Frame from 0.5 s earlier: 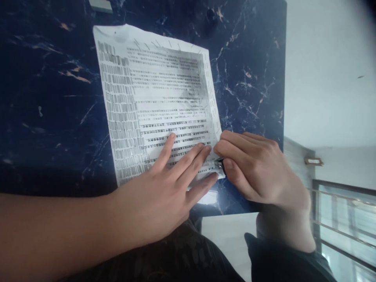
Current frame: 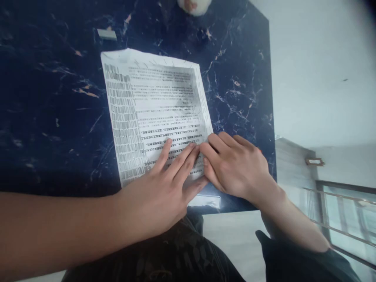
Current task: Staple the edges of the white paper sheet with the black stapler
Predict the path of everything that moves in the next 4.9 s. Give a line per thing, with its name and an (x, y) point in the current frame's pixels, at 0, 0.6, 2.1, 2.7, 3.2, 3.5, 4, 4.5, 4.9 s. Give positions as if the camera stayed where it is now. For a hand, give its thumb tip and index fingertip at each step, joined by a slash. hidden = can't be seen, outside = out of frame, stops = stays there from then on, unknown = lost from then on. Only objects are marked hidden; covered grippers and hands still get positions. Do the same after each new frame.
white printed paper sheet: (157, 121) (165, 129) (150, 180) (158, 177) (164, 165) stops
black stapler: (225, 152) (236, 138) (247, 104) (253, 101) (251, 101) (250, 100) (251, 102) (244, 86) (195, 91)
small strip of staples: (107, 34) (107, 34) (107, 34) (107, 34) hidden hidden hidden hidden (150, 48)
left hand: (189, 204)/(214, 180) (187, 182)/(209, 170) (195, 128)/(198, 113) (175, 127)/(192, 120) (151, 60)/(163, 33) (137, 59)/(128, 20) (109, 37)/(119, 34) (143, 30)/(159, 34) (155, 36)/(170, 47)
right hand: (206, 159)/(208, 158) (246, 119)/(240, 129) (237, 107)/(248, 94) (248, 103)/(249, 94) (245, 103)/(248, 94) (245, 103)/(248, 93) (246, 103)/(249, 93) (237, 86)/(245, 92) (190, 92)/(197, 88)

